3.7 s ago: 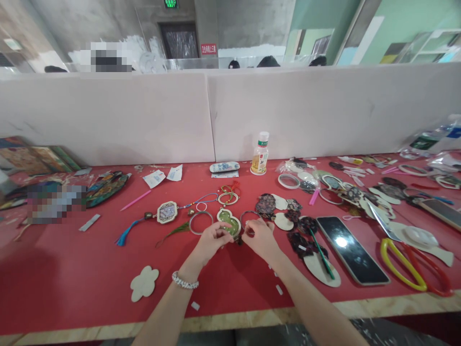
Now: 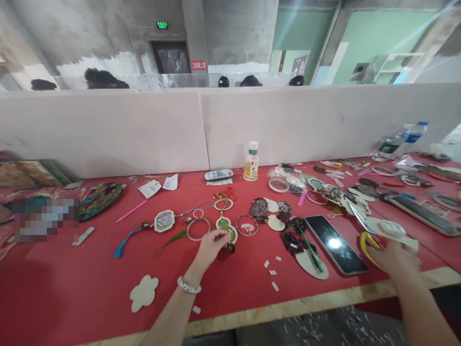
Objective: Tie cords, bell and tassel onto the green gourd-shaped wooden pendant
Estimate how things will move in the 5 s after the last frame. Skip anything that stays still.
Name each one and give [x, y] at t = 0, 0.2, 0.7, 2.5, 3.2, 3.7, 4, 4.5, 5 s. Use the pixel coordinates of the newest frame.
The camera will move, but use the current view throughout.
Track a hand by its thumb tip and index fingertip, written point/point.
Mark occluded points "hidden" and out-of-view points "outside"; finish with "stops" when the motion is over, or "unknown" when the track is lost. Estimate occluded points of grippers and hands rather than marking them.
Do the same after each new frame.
yellow and red scissors: [370, 236] [374, 235] hidden [269, 247] [266, 247] [340, 239] [363, 234] [364, 240] [364, 240]
small bronze bell: [231, 248] [230, 248] [229, 248] [226, 251] [228, 259] stops
left hand: [230, 235]/[230, 237] [229, 235]/[230, 237] [228, 233]/[229, 235] [227, 234]/[228, 236] [227, 234]/[228, 236] [225, 232]/[226, 234] [227, 235]/[230, 236] [235, 246]/[239, 248] [223, 238]/[228, 242]

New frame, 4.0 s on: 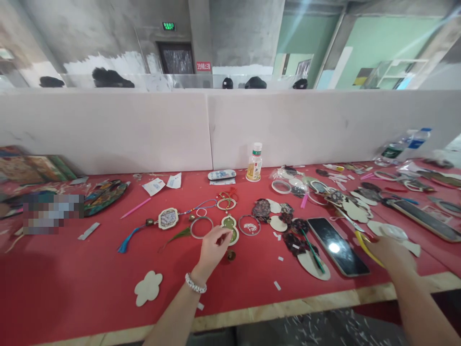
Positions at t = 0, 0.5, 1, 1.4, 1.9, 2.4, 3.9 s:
small bronze bell: [231, 256] [231, 256] [231, 256] [232, 256] [231, 238] [234, 236] [235, 240]
left hand: [231, 234]/[233, 236] [238, 245]/[242, 247] [227, 237]/[231, 242] [228, 237]/[229, 244] [225, 235]/[229, 236] [231, 234]/[233, 231] [233, 238]/[235, 238]
right hand: [357, 233]/[369, 244] [242, 250]/[245, 242] [275, 255]/[266, 239] [239, 266]/[230, 257] [231, 244]/[230, 243] [237, 238]/[236, 238] [238, 233]/[232, 234]

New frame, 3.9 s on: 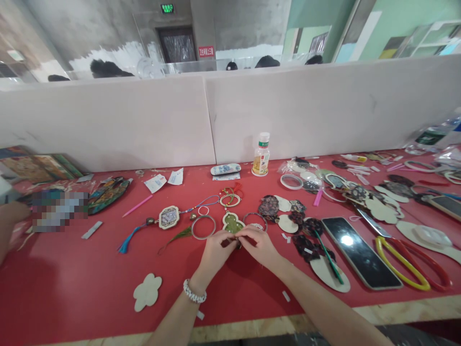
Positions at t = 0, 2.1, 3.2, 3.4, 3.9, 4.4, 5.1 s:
green tassel: [183, 233] [193, 227] [244, 235] stops
left hand: [236, 241]/[239, 240] [241, 245]/[247, 245] [242, 242]/[245, 241] [241, 240]/[244, 239] stops
right hand: [242, 236]/[235, 237] [190, 208]/[190, 212] [246, 236]/[242, 238] [247, 235]/[243, 236] [247, 240]/[241, 235] [245, 237]/[239, 236] [245, 235]/[241, 234]

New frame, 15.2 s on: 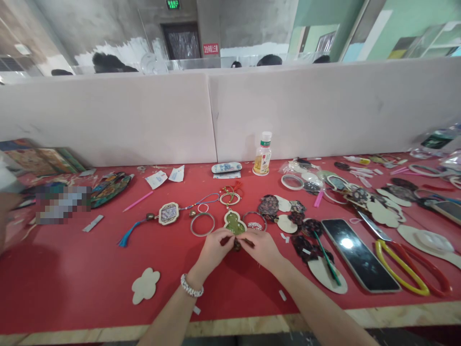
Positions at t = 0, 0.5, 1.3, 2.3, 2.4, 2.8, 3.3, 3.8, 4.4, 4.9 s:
left hand: [234, 237]/[237, 241] [233, 235]/[236, 241] [237, 243]/[238, 241] [236, 240]/[239, 244] [235, 239]/[238, 244] [233, 236]/[235, 241] [233, 236]/[234, 239] [233, 234]/[235, 240] [242, 249]/[237, 237] [236, 238]/[236, 243]

